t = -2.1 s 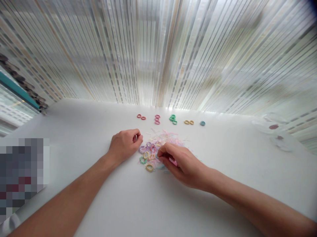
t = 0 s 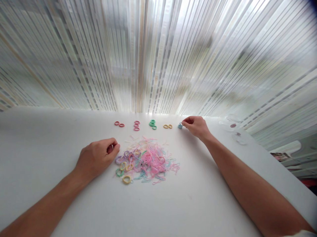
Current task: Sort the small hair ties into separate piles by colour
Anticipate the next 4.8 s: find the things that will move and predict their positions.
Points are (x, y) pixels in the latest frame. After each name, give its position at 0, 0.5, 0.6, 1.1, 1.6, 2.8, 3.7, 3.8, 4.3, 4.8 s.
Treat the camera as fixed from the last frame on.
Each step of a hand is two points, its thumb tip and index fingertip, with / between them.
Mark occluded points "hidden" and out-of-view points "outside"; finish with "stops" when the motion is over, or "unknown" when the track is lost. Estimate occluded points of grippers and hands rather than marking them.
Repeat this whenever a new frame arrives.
right hand: (183, 123)/(183, 124) (182, 124)/(182, 124) (182, 124)/(182, 125) (182, 124)/(182, 124) (182, 124)/(182, 125) (187, 114)/(184, 118) (171, 135)/(169, 143) (171, 135)/(169, 144) stops

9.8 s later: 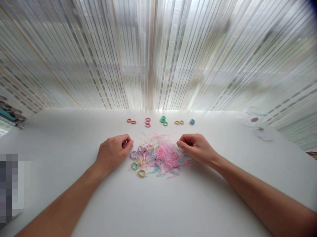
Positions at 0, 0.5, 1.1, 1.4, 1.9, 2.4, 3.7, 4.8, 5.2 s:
coral red hair tie: (175, 155) (175, 155) (176, 156) (175, 148) (173, 146) (173, 146) (175, 150) (181, 136) (181, 133)
right hand: (177, 143)/(183, 150) (179, 157)/(181, 159) (180, 157)/(179, 158) (176, 149)/(177, 150) (174, 152)/(173, 147) (176, 150)/(175, 148) (174, 153)/(174, 152) (183, 135)/(180, 134) (183, 134)/(181, 132)

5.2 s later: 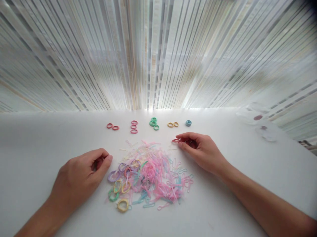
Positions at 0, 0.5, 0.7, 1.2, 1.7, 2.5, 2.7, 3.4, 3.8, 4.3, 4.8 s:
coral red hair tie: (176, 141) (174, 142) (173, 141) (177, 141) (141, 126) (113, 126) stops
right hand: (178, 142)/(176, 139) (175, 143)/(176, 142) (173, 143)/(174, 141) (176, 141)/(179, 142) (139, 126)/(144, 129) (116, 121)/(119, 124) (134, 120)/(138, 124) (180, 142)/(180, 146) (178, 147)/(180, 151) stops

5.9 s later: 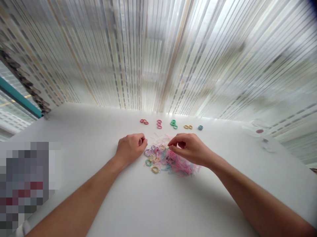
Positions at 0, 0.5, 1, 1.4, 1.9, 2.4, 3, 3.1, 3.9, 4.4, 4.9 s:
purple hair tie: (162, 148) (162, 148) (166, 145) (168, 143) (171, 138) (177, 137) (200, 119) (200, 122) (203, 127) (193, 142) (188, 141)
right hand: (171, 147)/(168, 149) (169, 150)/(162, 149) (170, 144)/(167, 146) (169, 141)/(169, 144) (174, 140)/(172, 141) (180, 140)/(177, 138) (202, 119)/(200, 118) (201, 122)/(200, 120) (202, 126)/(204, 127) (195, 141)/(197, 143) (191, 141)/(191, 143)

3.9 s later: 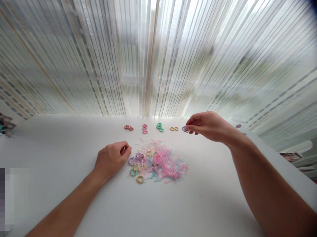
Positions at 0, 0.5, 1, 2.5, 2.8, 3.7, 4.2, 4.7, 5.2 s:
purple hair tie: (185, 129) (178, 145) (173, 145) (166, 153) stops
right hand: (184, 129)/(187, 129) (180, 144)/(182, 145) (176, 144)/(176, 147) (146, 128)/(146, 129) (146, 129)/(149, 130) (147, 133)/(152, 133) (146, 134)/(150, 134) (147, 125)/(149, 127) (127, 130)/(128, 126)

